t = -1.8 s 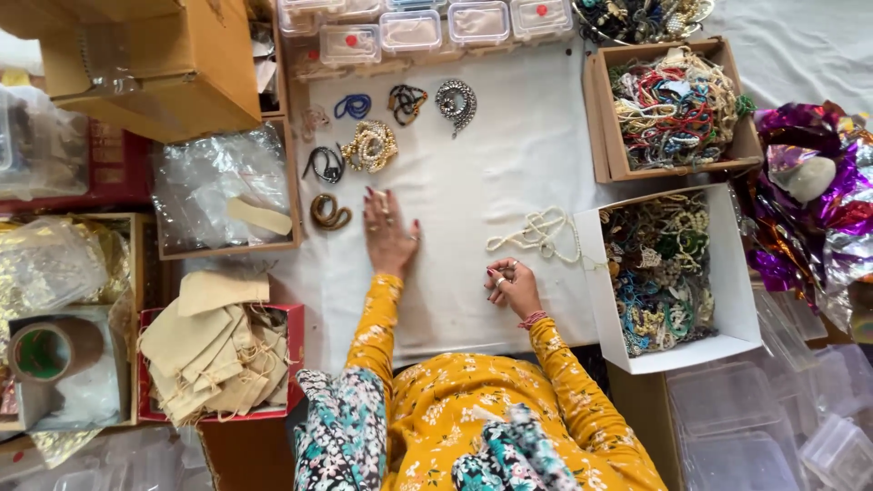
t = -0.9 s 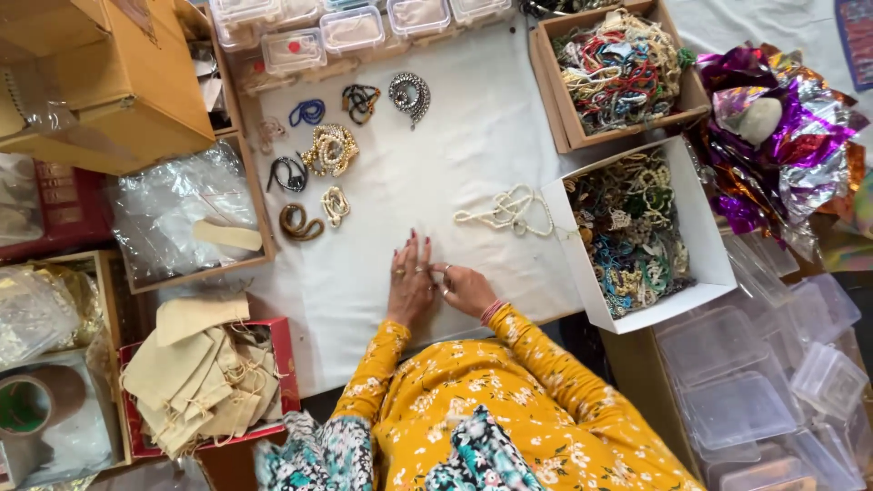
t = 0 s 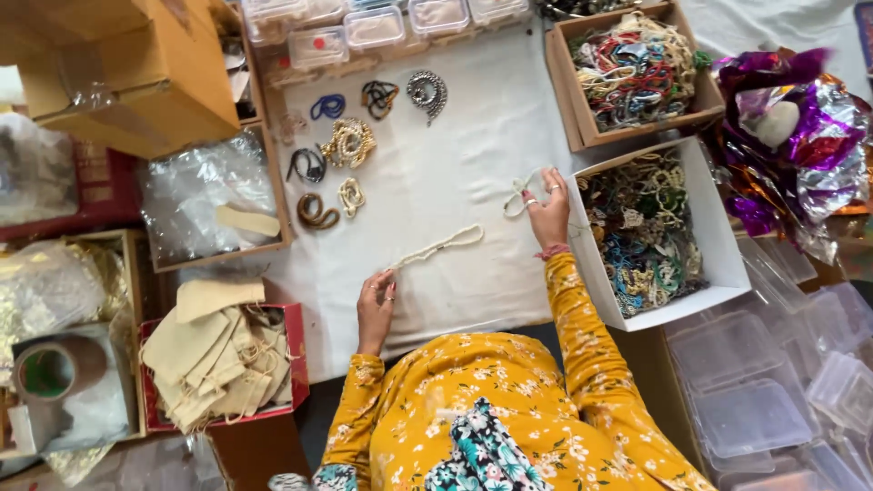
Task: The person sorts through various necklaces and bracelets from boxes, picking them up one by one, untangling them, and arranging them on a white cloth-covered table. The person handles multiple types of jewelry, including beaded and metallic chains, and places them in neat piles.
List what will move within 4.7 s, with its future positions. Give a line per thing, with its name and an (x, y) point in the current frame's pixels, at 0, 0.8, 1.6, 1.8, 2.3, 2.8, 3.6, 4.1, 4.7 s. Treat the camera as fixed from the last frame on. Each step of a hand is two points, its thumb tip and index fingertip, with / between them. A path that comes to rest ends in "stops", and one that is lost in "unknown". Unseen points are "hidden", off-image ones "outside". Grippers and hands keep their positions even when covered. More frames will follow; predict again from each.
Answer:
left hand: (392, 287)/(390, 272) (415, 263)/(408, 258) (421, 266)/(414, 259) (433, 272)/(425, 265) (431, 275)/(428, 267) (439, 279)/(440, 271) (441, 269)/(446, 261) (446, 269)/(450, 237) (435, 259)/(444, 239)
right hand: (525, 193)/(542, 167) (471, 227)/(475, 222) (450, 239)/(457, 233) (445, 232)/(459, 229) (465, 227)/(439, 213) (449, 231)/(454, 219) (454, 240)/(455, 229) (451, 256)/(452, 234) (438, 281)/(453, 264)

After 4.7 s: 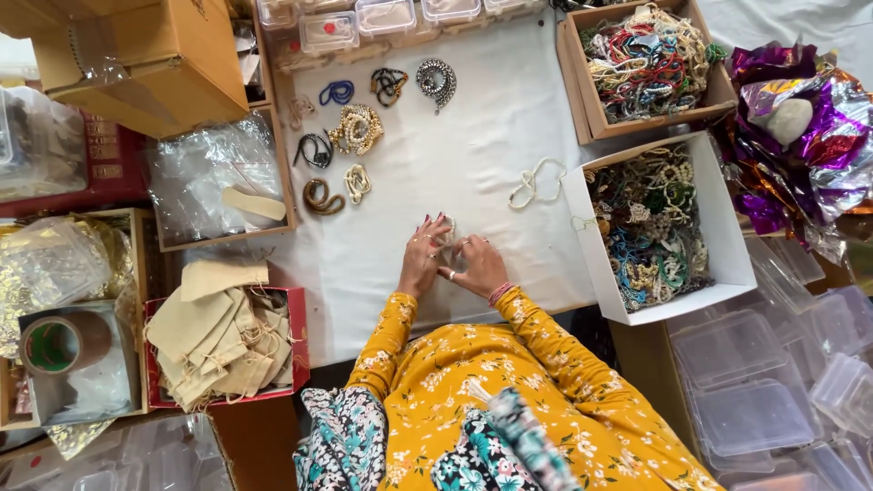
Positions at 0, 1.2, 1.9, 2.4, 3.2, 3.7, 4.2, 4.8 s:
white pearl necklace: (449, 240) hidden (427, 259) (427, 257) hidden hidden hidden (331, 243)
white pearl necklace: (536, 184) (536, 184) (536, 184) (536, 184) (536, 184) (536, 184) (541, 183) (458, 215)
left hand: (438, 248)/(448, 228) (443, 260)/(442, 218) (440, 269)/(425, 238) (442, 269)/(422, 228) (361, 236)/(342, 217) (352, 234)/(325, 217) (372, 216)/(335, 199) (436, 253)/(437, 228)
right hand: (440, 270)/(456, 253) (458, 236)/(450, 226) (474, 232)/(468, 226) (473, 231)/(467, 226) (476, 232)/(468, 227) (477, 234)/(469, 226) (500, 219)/(513, 194) (474, 240)/(472, 214)

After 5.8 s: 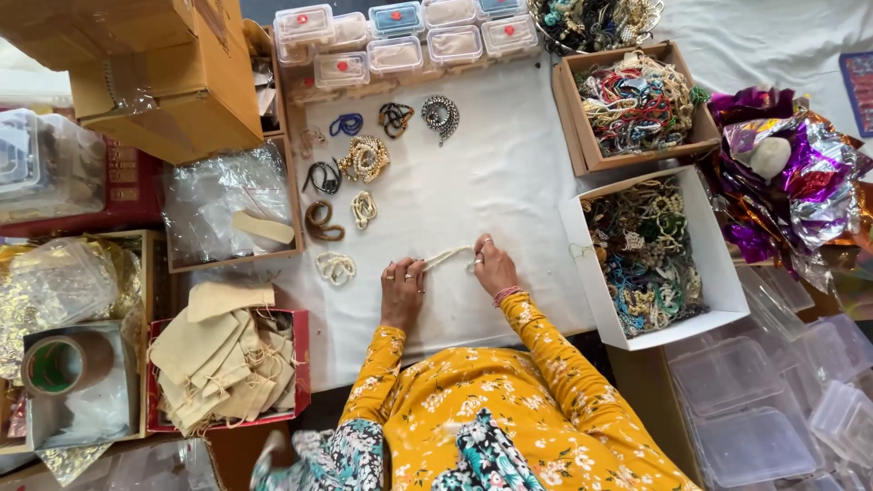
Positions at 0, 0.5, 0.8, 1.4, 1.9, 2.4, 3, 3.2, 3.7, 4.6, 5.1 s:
white pearl necklace: (450, 255) (451, 255) (450, 259) (463, 245) (465, 253) (466, 257) (468, 264) (475, 263) (472, 259) (435, 258) (435, 254)
left hand: (422, 272)/(422, 261) (422, 272)/(421, 261) (430, 281)/(429, 267) (442, 274)/(444, 244) (446, 287)/(454, 262) (450, 292)/(457, 262) (462, 280)/(458, 247) (472, 282)/(465, 245) (477, 273)/(469, 247) (430, 283)/(425, 253) (460, 288)/(436, 248)
right hand: (480, 253)/(480, 246) (471, 263)/(478, 261) (467, 254)/(481, 250) (478, 265)/(474, 252) (470, 262)/(478, 252) (467, 264)/(477, 263) (477, 276)/(481, 263) (481, 280)/(482, 267) (499, 276)/(491, 274) stops

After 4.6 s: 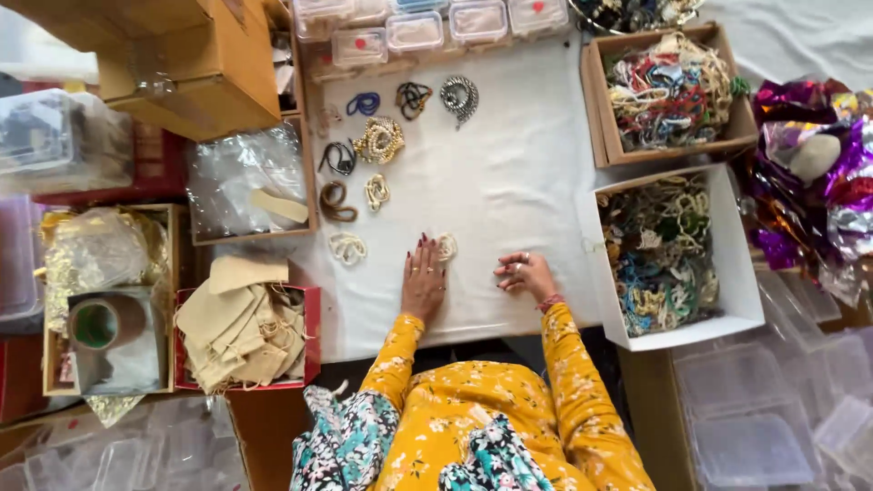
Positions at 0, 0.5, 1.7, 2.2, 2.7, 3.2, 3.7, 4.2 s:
white pearl necklace: (445, 247) (446, 245) hidden hidden (408, 187) (412, 172) stops
dark multicolored bead necklace: hidden hidden hidden hidden hidden hidden (685, 239) (663, 216)
left hand: (439, 271)/(435, 242) (468, 279)/(446, 238) (452, 191)/(418, 157) (447, 208)/(419, 174) (465, 228)/(434, 189) (466, 251)/(443, 217) (462, 255)/(445, 223) (508, 266)/(493, 226)
right hand: (513, 264)/(503, 260) (511, 263)/(501, 261) (513, 258)/(503, 261) (512, 262)/(500, 261) (519, 269)/(510, 268) (660, 231)/(658, 226) (695, 224)/(704, 221) (706, 213)/(712, 205)

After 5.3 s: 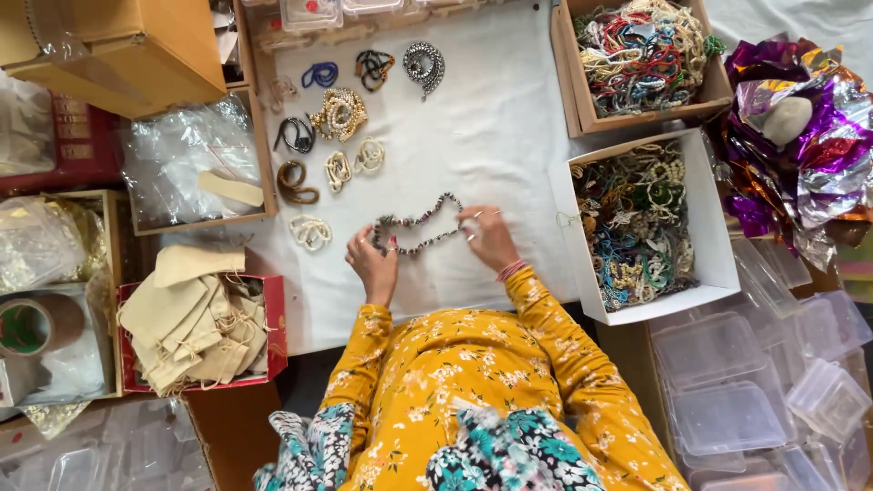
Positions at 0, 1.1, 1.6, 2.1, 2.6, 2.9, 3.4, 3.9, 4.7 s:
left hand: (392, 242)/(371, 229) (403, 242)/(374, 221) (403, 247)/(393, 221) (411, 257)/(388, 225) (414, 256)/(392, 225) (413, 256)/(393, 227) (414, 261)/(401, 232) (414, 262)/(406, 231) (433, 276)/(431, 243)
right hand: (464, 230)/(458, 216) (463, 235)/(461, 211) (443, 218)/(444, 215) (454, 207)/(456, 208) (468, 230)/(449, 224) (451, 226)/(454, 222) (454, 213)/(456, 211) (442, 236)/(436, 211) (434, 223)/(446, 217)

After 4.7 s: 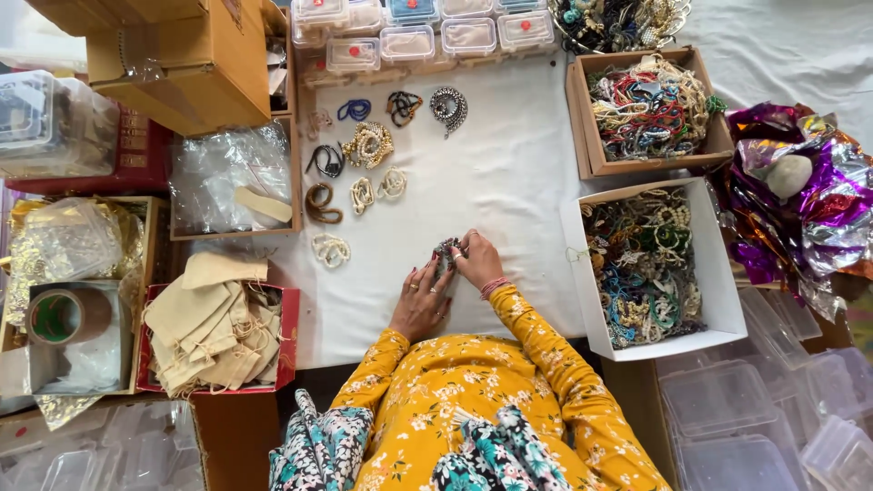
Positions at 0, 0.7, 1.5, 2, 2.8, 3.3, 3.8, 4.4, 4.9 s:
dark multicolored bead necklace: (447, 252) (451, 255) (449, 253) (449, 253) (450, 251) (453, 252) (447, 252) (444, 253) (410, 255)
left hand: (449, 300)/(450, 267) (450, 300)/(450, 268) (450, 299)/(442, 263) (450, 298)/(434, 259) (456, 274)/(439, 233) (466, 265)/(438, 228) (459, 279)/(425, 228) (447, 264)/(465, 246) (415, 269)/(380, 246)
right hand: (453, 249)/(465, 244) (461, 273)/(456, 242) (454, 270)/(455, 246) (461, 263)/(461, 248) (450, 261)/(465, 257) (496, 239)/(487, 241) stops

